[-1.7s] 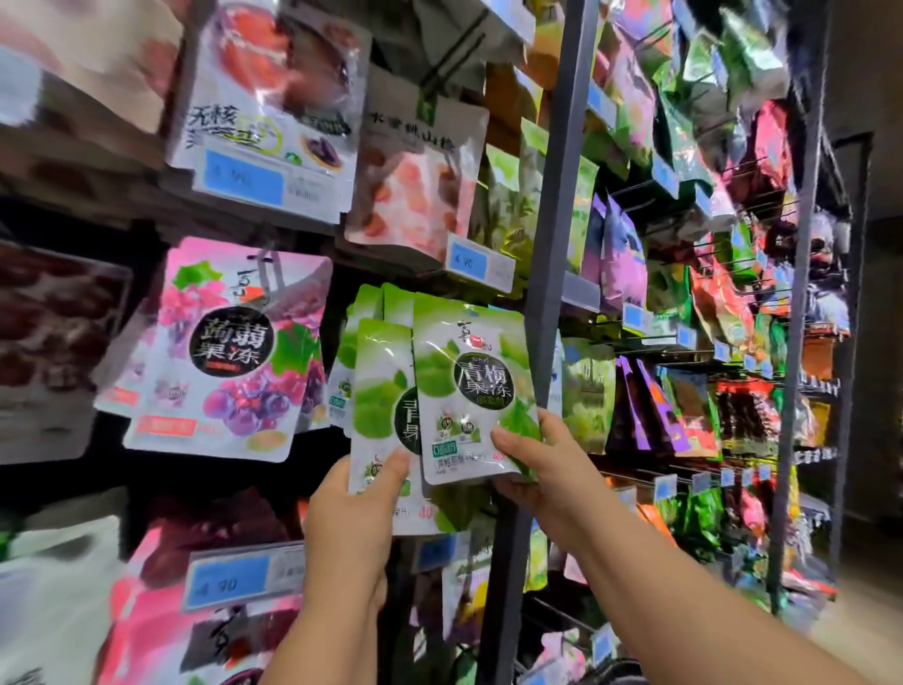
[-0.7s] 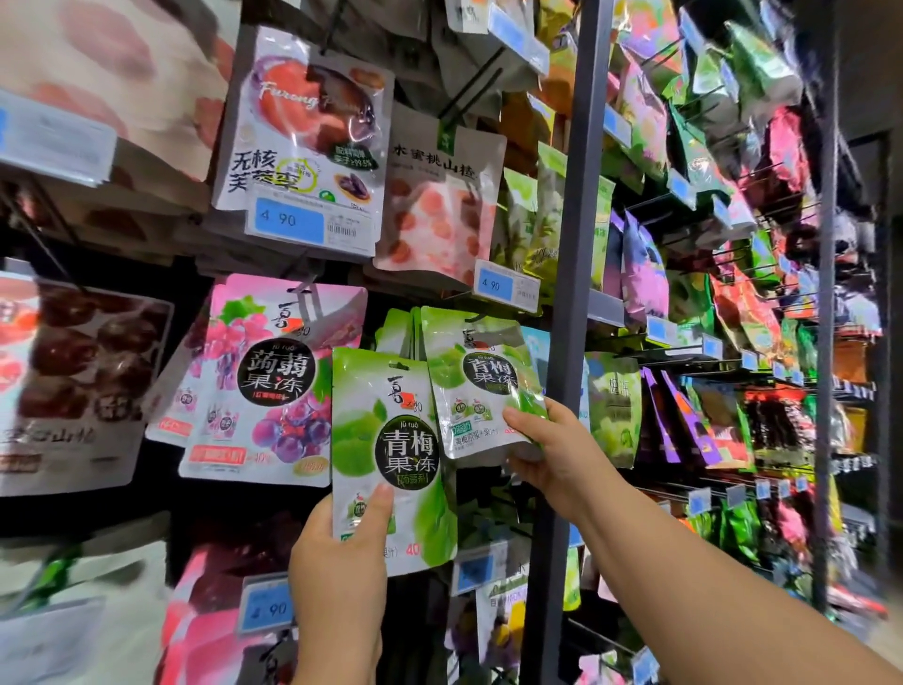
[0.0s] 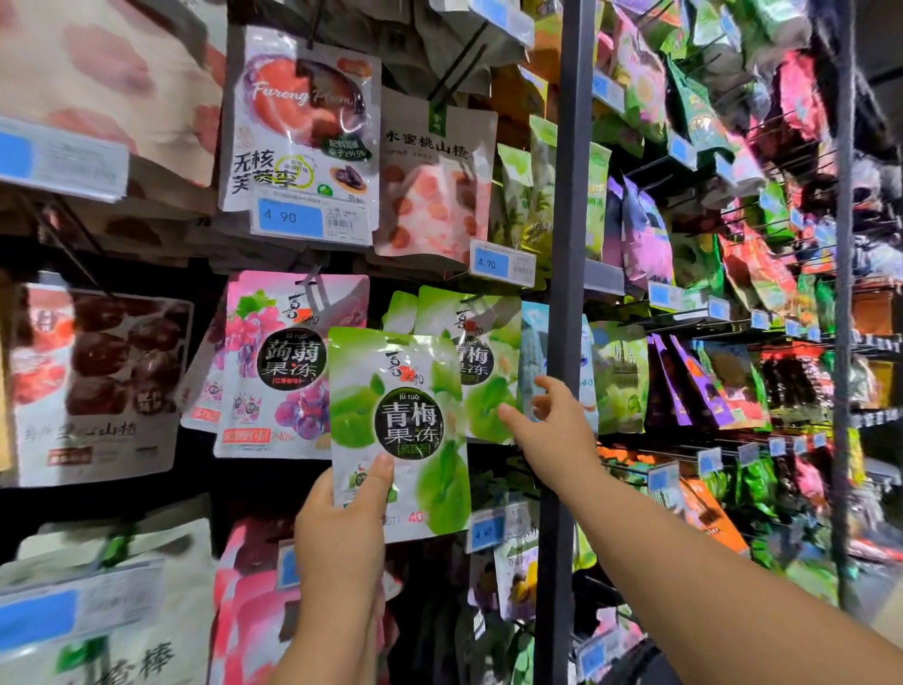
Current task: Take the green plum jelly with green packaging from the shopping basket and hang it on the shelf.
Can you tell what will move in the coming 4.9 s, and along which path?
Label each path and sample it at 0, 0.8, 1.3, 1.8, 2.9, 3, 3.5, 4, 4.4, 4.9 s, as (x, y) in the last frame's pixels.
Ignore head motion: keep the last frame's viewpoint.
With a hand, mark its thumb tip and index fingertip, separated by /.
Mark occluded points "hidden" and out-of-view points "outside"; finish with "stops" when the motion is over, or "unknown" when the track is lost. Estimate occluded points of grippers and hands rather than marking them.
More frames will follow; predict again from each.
green plum jelly pouch: (401, 431) (485, 368) (488, 356) (471, 361) (461, 359) (465, 360) (466, 363) hidden hidden hidden
left hand: (391, 444)/(375, 445) (476, 373)/(465, 370) (488, 363)/(452, 351) (480, 374)/(437, 326) (467, 411)/(436, 384) (472, 420)/(445, 397) (628, 591)/(610, 567) outside outside outside
right hand: (500, 400)/(532, 374) (498, 404)/(521, 343) (509, 385)/(521, 339) (489, 388)/(500, 348) (489, 411)/(497, 373) (502, 422)/(505, 392) (636, 544)/(629, 541) outside outside outside

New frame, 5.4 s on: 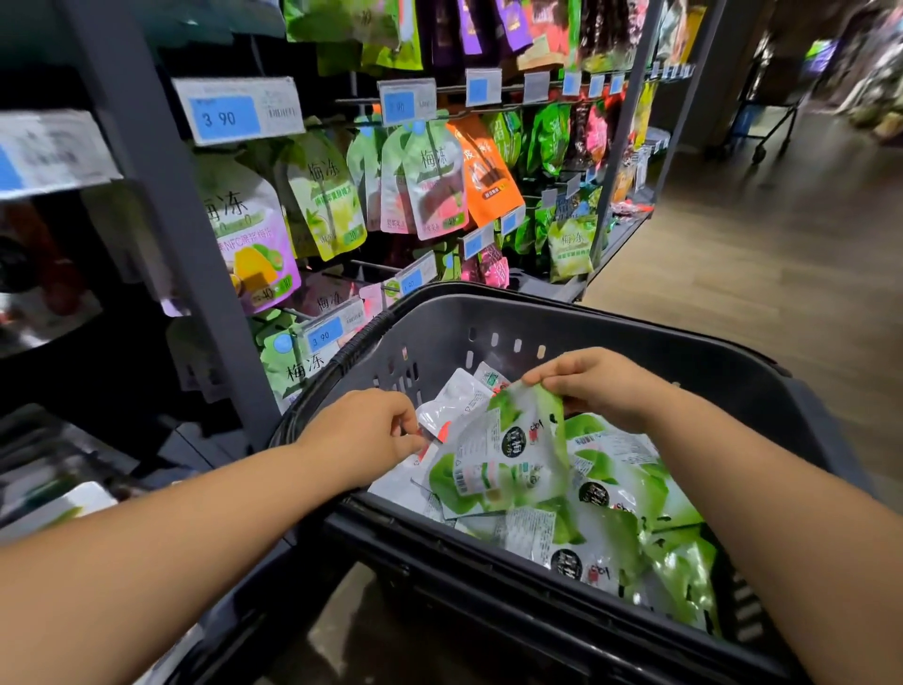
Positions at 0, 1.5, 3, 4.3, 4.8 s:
green plum jelly pouch: (501, 452) (517, 371) (396, 336) (387, 326) (393, 329)
green plum jelly pouch: (557, 554) (557, 554) (544, 537) (520, 411) (525, 412)
left hand: (424, 437)/(411, 437) (449, 449)/(428, 416) (410, 378)/(397, 360) (408, 375)/(393, 360) (409, 382)/(394, 363)
right hand: (544, 387)/(525, 388) (538, 301)/(556, 321) (558, 504)/(571, 495) (543, 369)/(540, 366) (542, 366)/(542, 367)

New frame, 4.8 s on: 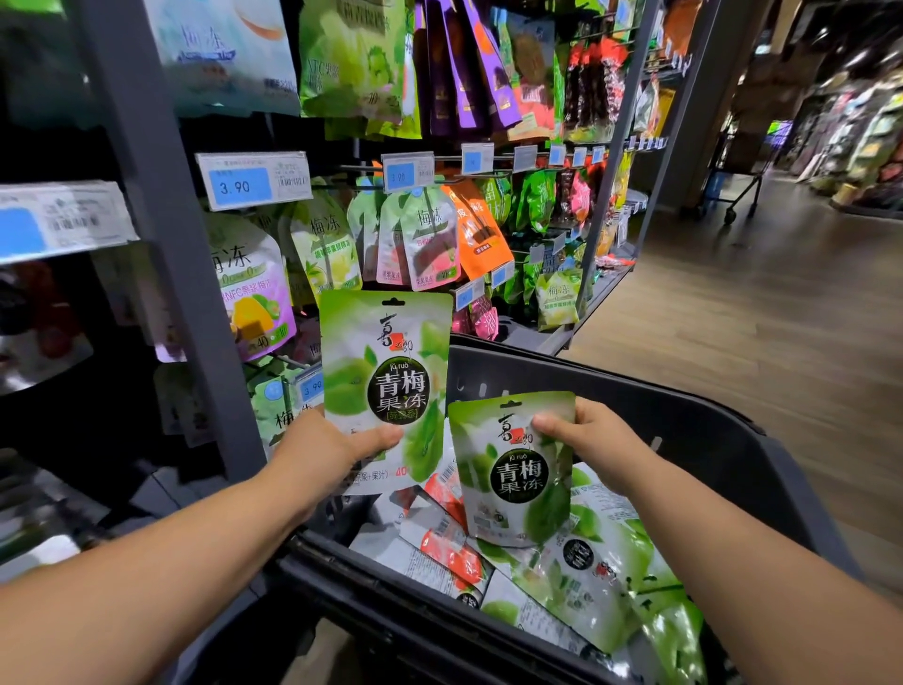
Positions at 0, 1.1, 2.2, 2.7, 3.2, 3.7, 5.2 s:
green plum jelly pouch: (388, 388) (345, 255) hidden hidden hidden hidden outside
green plum jelly pouch: (514, 469) (459, 259) outside outside outside outside hidden
left hand: (400, 436)/(386, 416) (398, 312)/(367, 328) outside unknown
right hand: (531, 421)/(530, 422) (487, 283)/(479, 280) outside outside outside outside outside

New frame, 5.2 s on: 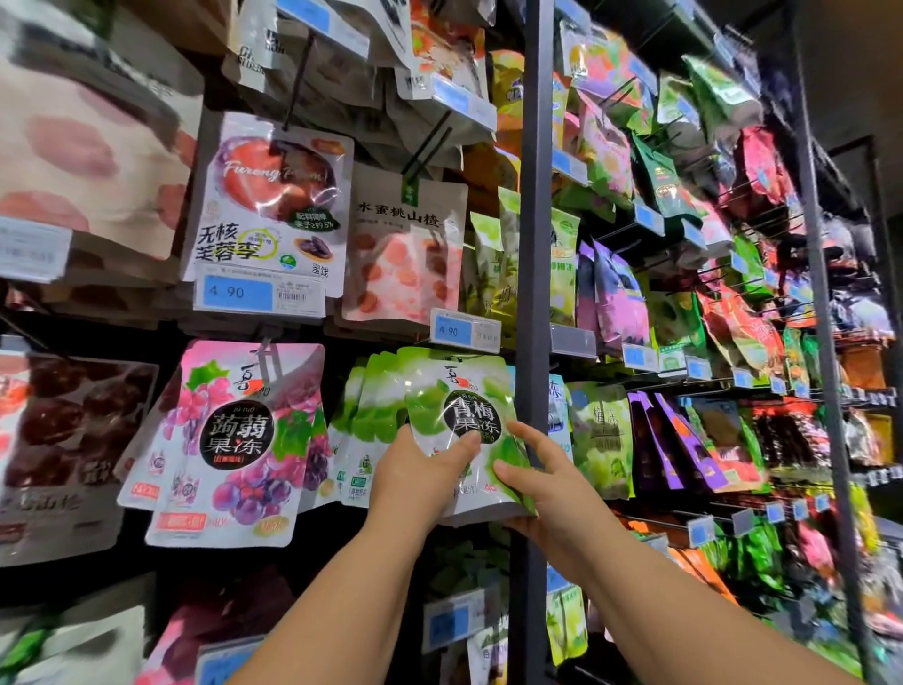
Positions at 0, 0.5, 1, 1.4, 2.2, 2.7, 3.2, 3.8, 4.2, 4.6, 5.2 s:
green plum jelly pouch: (463, 431) (450, 433) (441, 436) (439, 434) (420, 427) (401, 426) (409, 427) stops
left hand: (476, 430)/(437, 426) (462, 421)/(392, 395) (444, 443)/(409, 398) (448, 443)/(403, 397) (419, 447)/(380, 406) (404, 446)/(371, 409) (416, 449)/(373, 416) (443, 547)/(391, 498) (545, 681)/(495, 609) outside outside
right hand: (490, 470)/(499, 423) (480, 452)/(481, 418) (451, 442)/(473, 411) (445, 443)/(474, 420) (444, 469)/(452, 427) (433, 467)/(436, 417) (440, 462)/(451, 427) (463, 506)/(457, 481) (591, 677)/outside outside outside

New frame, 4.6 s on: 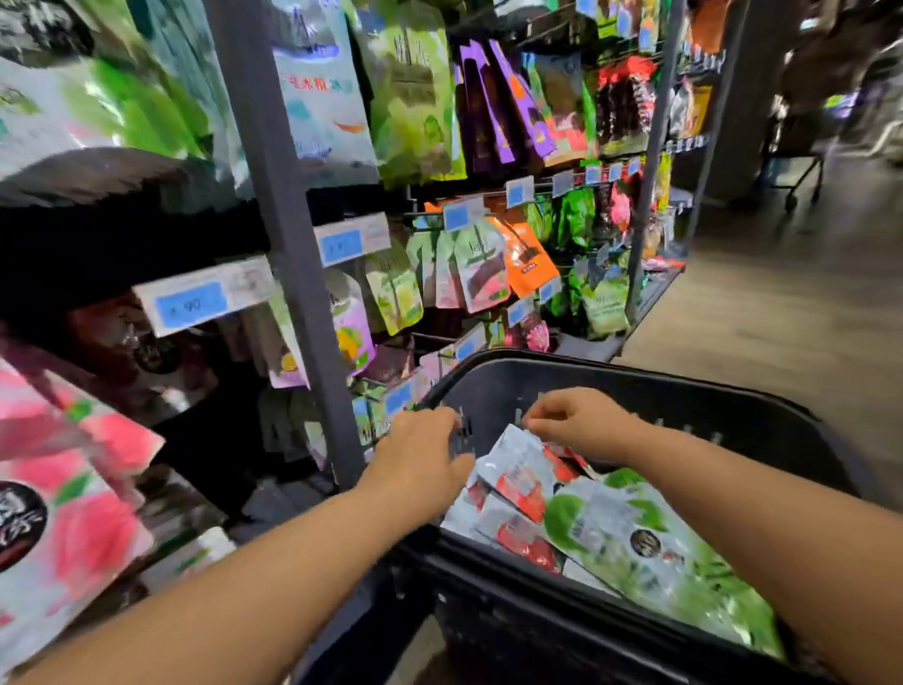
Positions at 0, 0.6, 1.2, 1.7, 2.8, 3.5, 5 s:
green plum jelly pouch: (635, 544) (629, 546) (613, 526) (590, 502) (589, 480) (523, 447) (489, 427)
green plum jelly pouch: hidden hidden (690, 539) (690, 539) (690, 539) (690, 539) (631, 480)
left hand: (470, 448)/(453, 430) (508, 514)/(484, 514) (503, 508)/(482, 514) (505, 504)/(484, 511) (505, 501)/(485, 506) (519, 509)/(509, 487) (497, 464)/(477, 466)
right hand: (527, 425)/(528, 432) (644, 539)/(659, 511) (635, 488)/(626, 482) (611, 470)/(603, 461) (596, 431)/(591, 429) (547, 385)/(524, 374) (656, 472)/(658, 480)

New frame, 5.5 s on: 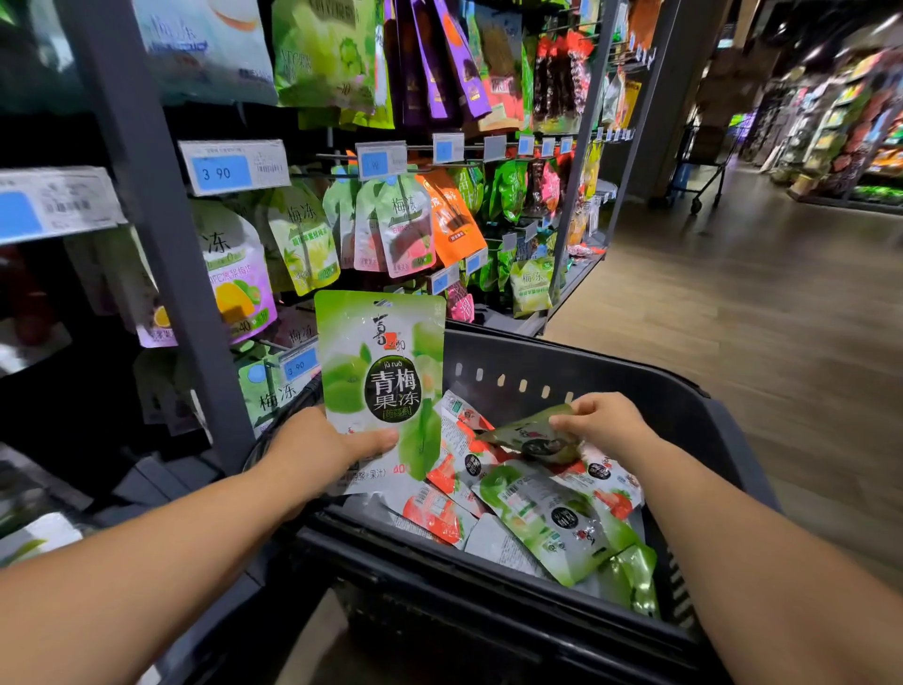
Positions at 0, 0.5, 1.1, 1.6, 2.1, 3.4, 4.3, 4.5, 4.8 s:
green plum jelly pouch: (381, 391) (381, 387) (387, 392) (371, 380) (329, 329) outside outside hidden hidden
green plum jelly pouch: (533, 438) (534, 447) (522, 457) (517, 392) (431, 314) hidden hidden hidden hidden
left hand: (399, 433)/(378, 432) (396, 433)/(377, 432) (397, 438)/(381, 433) (387, 422)/(365, 420) (412, 375)/(378, 372) outside outside outside outside
right hand: (545, 424)/(564, 433) (557, 381)/(558, 388) (529, 462)/(528, 444) (516, 432)/(520, 418) (462, 354)/(455, 332) outside outside outside outside

